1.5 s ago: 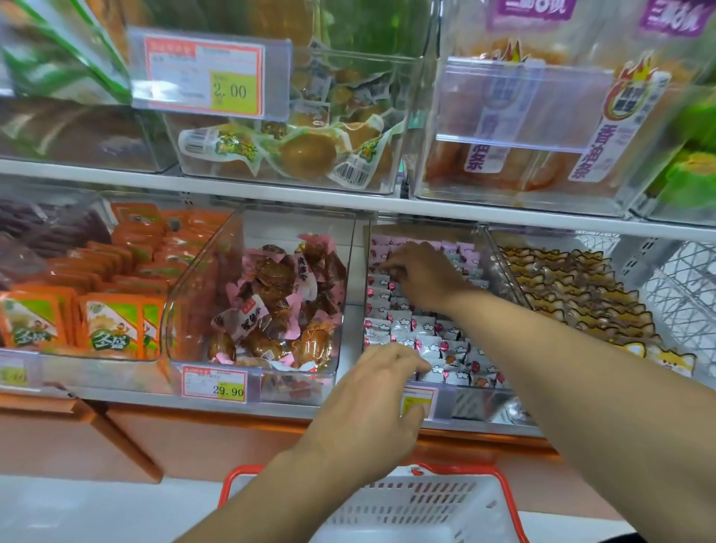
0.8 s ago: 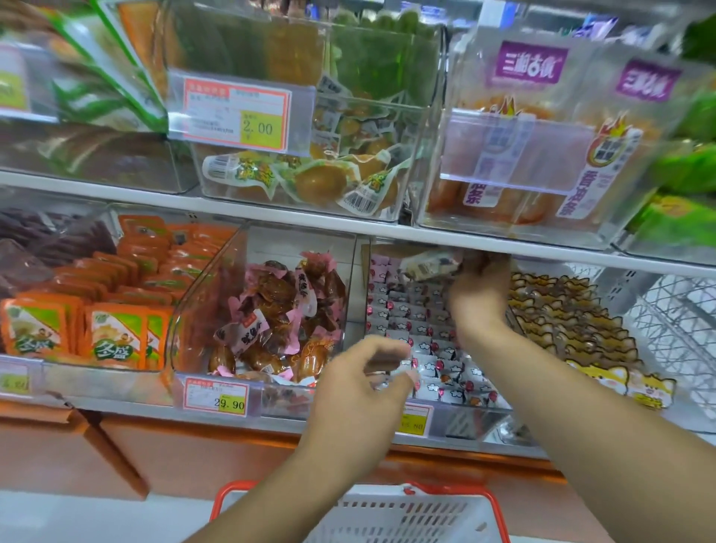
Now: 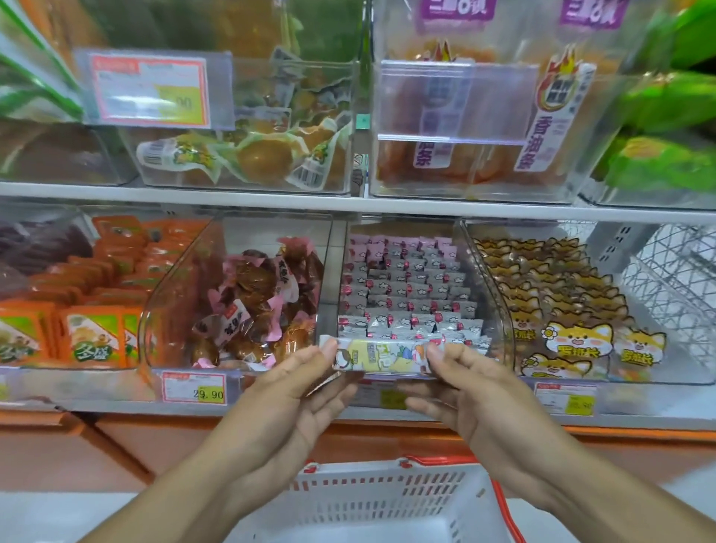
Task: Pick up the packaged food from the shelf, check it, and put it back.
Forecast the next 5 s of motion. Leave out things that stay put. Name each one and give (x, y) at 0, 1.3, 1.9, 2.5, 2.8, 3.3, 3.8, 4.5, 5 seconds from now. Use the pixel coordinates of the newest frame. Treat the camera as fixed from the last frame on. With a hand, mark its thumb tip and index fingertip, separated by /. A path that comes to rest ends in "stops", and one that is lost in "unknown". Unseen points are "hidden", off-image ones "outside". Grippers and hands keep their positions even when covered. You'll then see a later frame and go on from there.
white cartoon snack packet: (381, 356) (398, 377) (395, 366) (390, 325) (420, 279) (384, 257) hidden hidden hidden
white cartoon snack packet: hidden hidden hidden hidden hidden hidden hidden (423, 260) (371, 340)
left hand: (333, 351)/(343, 348) (362, 354)/(364, 368) (357, 355)/(368, 367) (338, 339)/(352, 332) (376, 365)/(381, 333) (401, 403)/(403, 353) (403, 409)/(407, 360) (364, 360)/(359, 330) (314, 353)/(324, 360)
right hand: (429, 351)/(429, 363) (401, 393)/(401, 356) (410, 371)/(415, 334) (428, 320)/(414, 310) (443, 276)/(445, 272) (392, 254)/(393, 252) (407, 263)/(395, 253) (455, 250)/(452, 250) (412, 330)/(415, 339)

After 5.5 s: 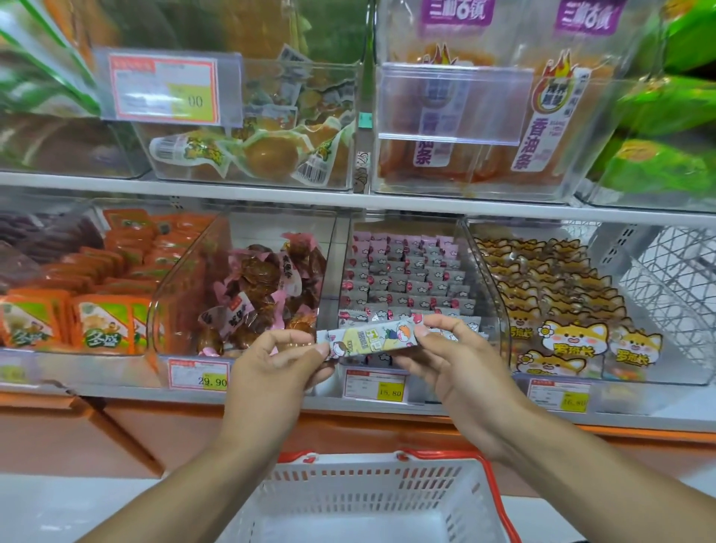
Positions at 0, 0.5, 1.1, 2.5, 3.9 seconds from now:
white cartoon snack packet: (370, 338) (380, 344) (379, 344) (418, 235) hidden
left hand: (321, 346)/(311, 342) (319, 343)/(339, 328) (338, 332)/(351, 345) (413, 375)/(423, 341) (404, 372)/(414, 345)
right hand: (414, 331)/(414, 323) (391, 358)/(388, 324) (394, 372)/(393, 318) (424, 241)/(430, 233) (467, 215)/(458, 215)

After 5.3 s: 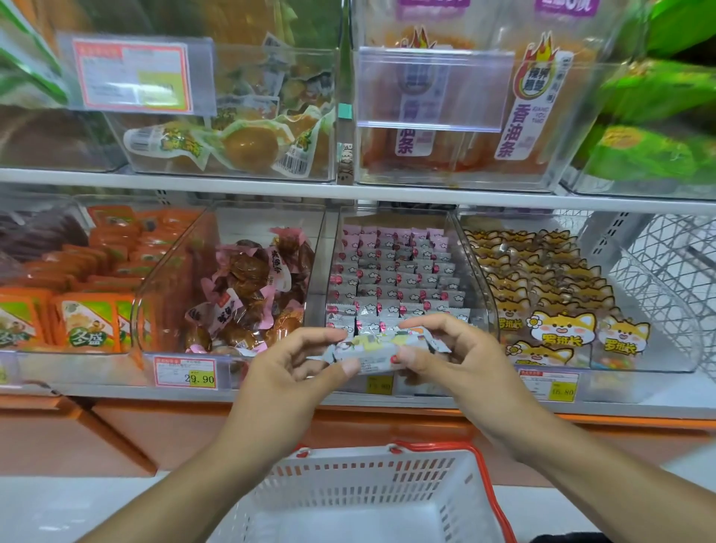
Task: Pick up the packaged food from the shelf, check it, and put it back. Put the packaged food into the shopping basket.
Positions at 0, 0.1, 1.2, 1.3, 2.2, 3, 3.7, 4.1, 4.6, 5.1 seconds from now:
white cartoon snack packet: (383, 350) (381, 349) (381, 327) (380, 323) (410, 242) hidden hidden hidden hidden hidden
white cartoon snack packet: hidden hidden hidden hidden hidden hidden (444, 222) (386, 323) (365, 378) (361, 413)
left hand: (359, 363)/(352, 332) (348, 350)/(354, 343) (333, 337)/(337, 351) (327, 330)/(334, 344) (390, 363)/(398, 344) (398, 374)/(403, 346) (395, 361)/(402, 333) (383, 342)/(366, 303) (357, 360)/(361, 359) (350, 377)/(348, 378)
right hand: (399, 355)/(399, 320) (391, 369)/(397, 311) (430, 317)/(415, 315) (430, 316)/(419, 312) (436, 234)/(422, 237) (435, 253)/(415, 241) (484, 214)/(480, 209) (416, 300)/(406, 301) (374, 355)/(374, 355) (365, 400)/(370, 370)

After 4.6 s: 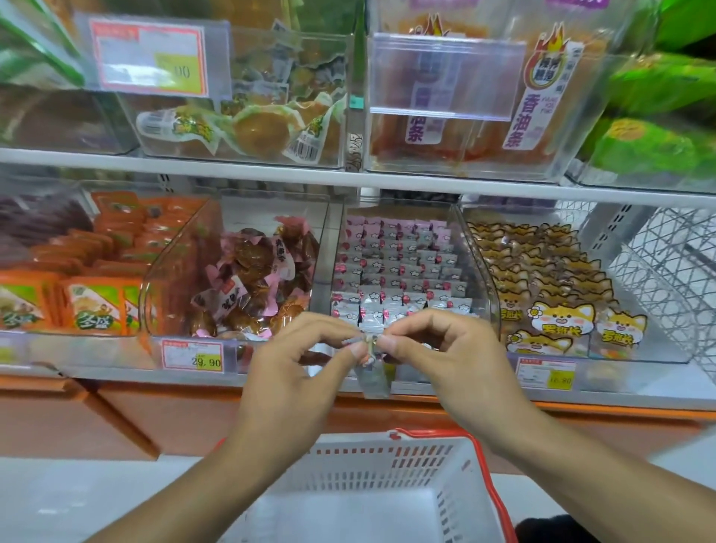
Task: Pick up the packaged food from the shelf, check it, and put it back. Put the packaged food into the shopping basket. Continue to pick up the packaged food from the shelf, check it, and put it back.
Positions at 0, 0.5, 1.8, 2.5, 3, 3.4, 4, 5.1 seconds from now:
white cartoon snack packet: (371, 360) (366, 395) (415, 542) (421, 514) stops
white cartoon snack packet: hidden hidden hidden hidden hidden hidden (399, 254) (396, 334)
left hand: (364, 343)/(367, 343) (356, 361)/(354, 362) outside/(412, 530) (412, 336)/(412, 302) (421, 323)/(409, 294) (421, 323)/(411, 290) (377, 300)/(354, 253) (338, 342)/(345, 334)
right hand: (380, 339)/(380, 339) (370, 383)/(375, 355) (425, 523)/(425, 522) (458, 267)/(445, 259) (453, 250)/(452, 257) (440, 253)/(443, 241) (448, 273)/(434, 226) (429, 331)/(428, 321)

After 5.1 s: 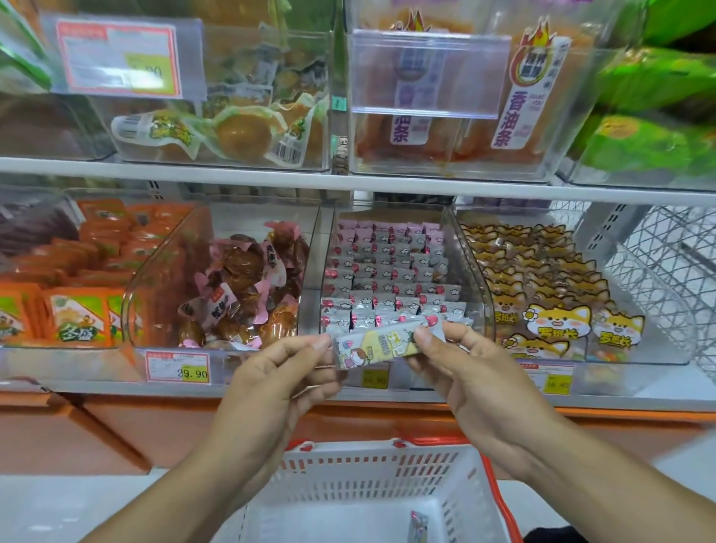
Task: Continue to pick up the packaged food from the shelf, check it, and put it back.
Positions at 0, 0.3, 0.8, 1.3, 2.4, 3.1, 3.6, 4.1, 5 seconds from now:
white cartoon snack packet: (386, 341) (382, 341) (375, 345) (385, 349) (406, 315) (437, 228) (445, 230) (451, 221) (441, 222)
left hand: (324, 351)/(333, 342) (331, 358)/(327, 362) (322, 341)/(330, 348) (370, 373)/(359, 332) (349, 316)/(377, 325) (428, 322)/(413, 291) (430, 318)/(414, 293) (453, 268)/(442, 247) (447, 282)/(445, 263)
right hand: (420, 337)/(420, 326) (432, 327)/(410, 328) (416, 334)/(418, 311) (409, 349)/(403, 319) (417, 330)/(420, 297) (448, 232)/(439, 217) (446, 234)/(441, 217) (463, 224)/(469, 222) (447, 223)/(438, 205)

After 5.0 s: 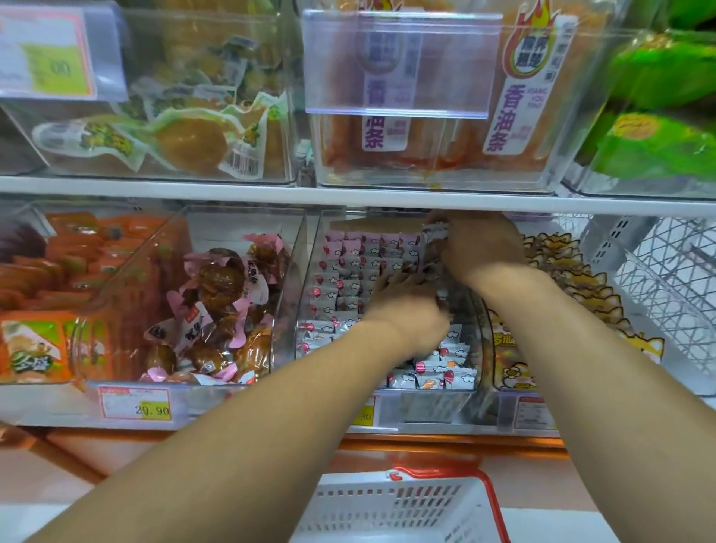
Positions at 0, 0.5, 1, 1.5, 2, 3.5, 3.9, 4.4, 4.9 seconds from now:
pink cartoon snack packet: hidden hidden hidden hidden (413, 258) (351, 390) (370, 416) (365, 414) (356, 395)
left hand: (442, 300)/(440, 278) (445, 299)/(442, 285) (408, 382)/(391, 324) (410, 395)/(395, 333) (364, 333)/(351, 286) (289, 408)/(295, 389) (294, 408)/(309, 399) (308, 393)/(321, 400) (291, 379)/(314, 403)
right hand: (441, 235)/(430, 216) (442, 258)/(443, 248) (452, 254)/(442, 241) (444, 254)/(437, 244) (464, 252)/(466, 250) (419, 385)/(412, 375) (380, 450)/(378, 407) (391, 430)/(388, 379) (417, 391)/(394, 372)

